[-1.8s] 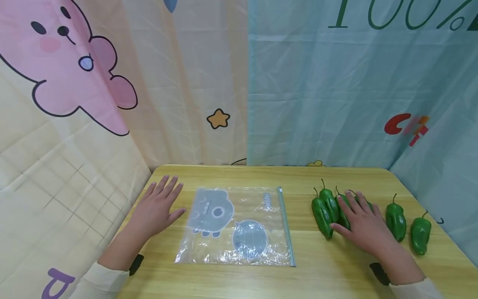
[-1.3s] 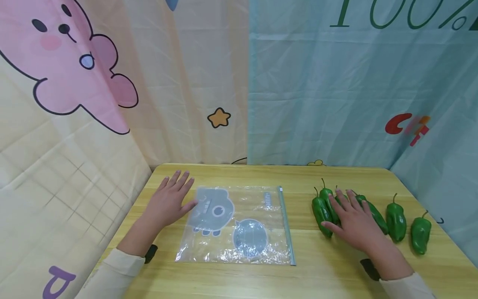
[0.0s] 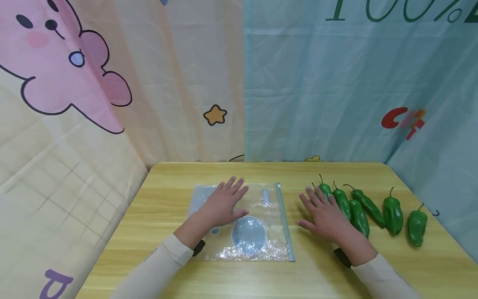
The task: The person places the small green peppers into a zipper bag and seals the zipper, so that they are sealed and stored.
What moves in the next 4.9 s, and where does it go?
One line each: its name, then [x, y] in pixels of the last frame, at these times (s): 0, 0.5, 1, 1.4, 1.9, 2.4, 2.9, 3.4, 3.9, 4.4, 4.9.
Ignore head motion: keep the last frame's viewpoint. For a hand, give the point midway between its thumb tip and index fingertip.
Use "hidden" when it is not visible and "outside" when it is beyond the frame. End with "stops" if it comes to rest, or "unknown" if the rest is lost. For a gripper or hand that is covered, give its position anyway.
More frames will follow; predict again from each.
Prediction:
left hand: [247, 201] [277, 216] [285, 221] [289, 222] [288, 225] [285, 226] [283, 225] unknown
right hand: [299, 210] [295, 207] [294, 203] [296, 203] [297, 204] [294, 204] [290, 207] [282, 210] [280, 212] [279, 212] unknown

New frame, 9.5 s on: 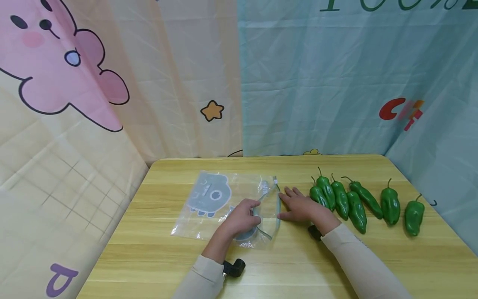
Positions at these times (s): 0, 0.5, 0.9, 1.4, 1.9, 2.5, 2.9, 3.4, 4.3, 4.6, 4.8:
clear printed zipper bag: [229, 207] [229, 207] [229, 207] [228, 206] [228, 207] [227, 208] [227, 213] [224, 214] stops
left hand: [258, 214] [259, 214] [259, 209] [252, 200] [251, 200] [257, 202] [257, 204] [251, 202] stops

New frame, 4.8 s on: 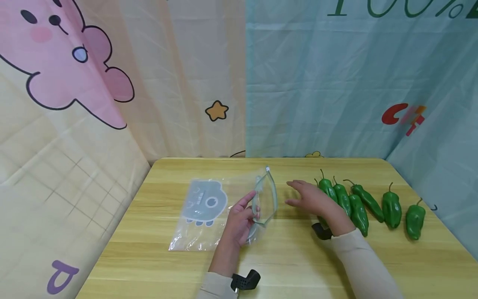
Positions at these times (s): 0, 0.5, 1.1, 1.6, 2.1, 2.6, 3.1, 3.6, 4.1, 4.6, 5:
small green pepper: [325, 201] [325, 201] [325, 201] [321, 207] [320, 207] [315, 209] [315, 210] [314, 210] [315, 208] [316, 208] [312, 203]
right hand: [286, 193] [302, 190] [315, 191] [316, 194] [313, 198] [307, 202] [306, 204] [306, 204] [308, 202] [308, 198] [306, 194]

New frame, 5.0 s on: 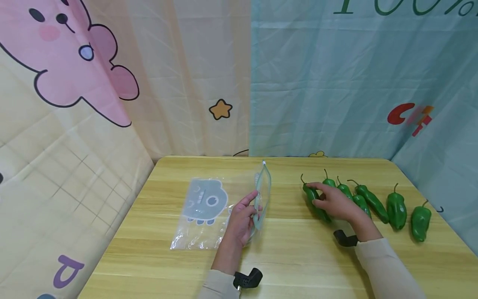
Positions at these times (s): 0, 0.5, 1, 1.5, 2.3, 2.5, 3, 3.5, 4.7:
small green pepper: [315, 203] [308, 199] [301, 195] [291, 190] [271, 184] [267, 184] [264, 185] [266, 191] [266, 202]
right hand: [309, 194] [303, 190] [297, 187] [288, 181] [269, 175] [267, 175] [263, 176] [263, 183] [264, 194]

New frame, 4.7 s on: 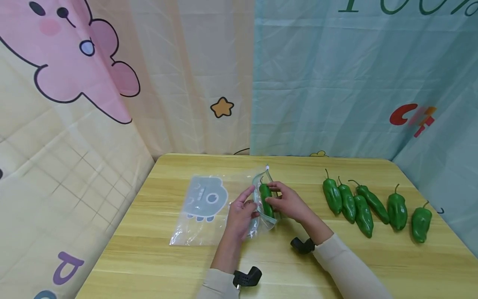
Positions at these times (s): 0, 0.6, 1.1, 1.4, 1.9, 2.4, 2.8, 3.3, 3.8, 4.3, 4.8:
small green pepper: [267, 201] [251, 209] stops
small green pepper: [332, 195] [332, 195] [332, 195] [332, 195] [332, 195] [332, 195] [332, 197] [328, 196] [325, 195] [321, 194] [320, 193]
right hand: [265, 193] [266, 193] [271, 188] [281, 187] [308, 184] [332, 184] [332, 186] [327, 187] [321, 190] [316, 191] [315, 192]

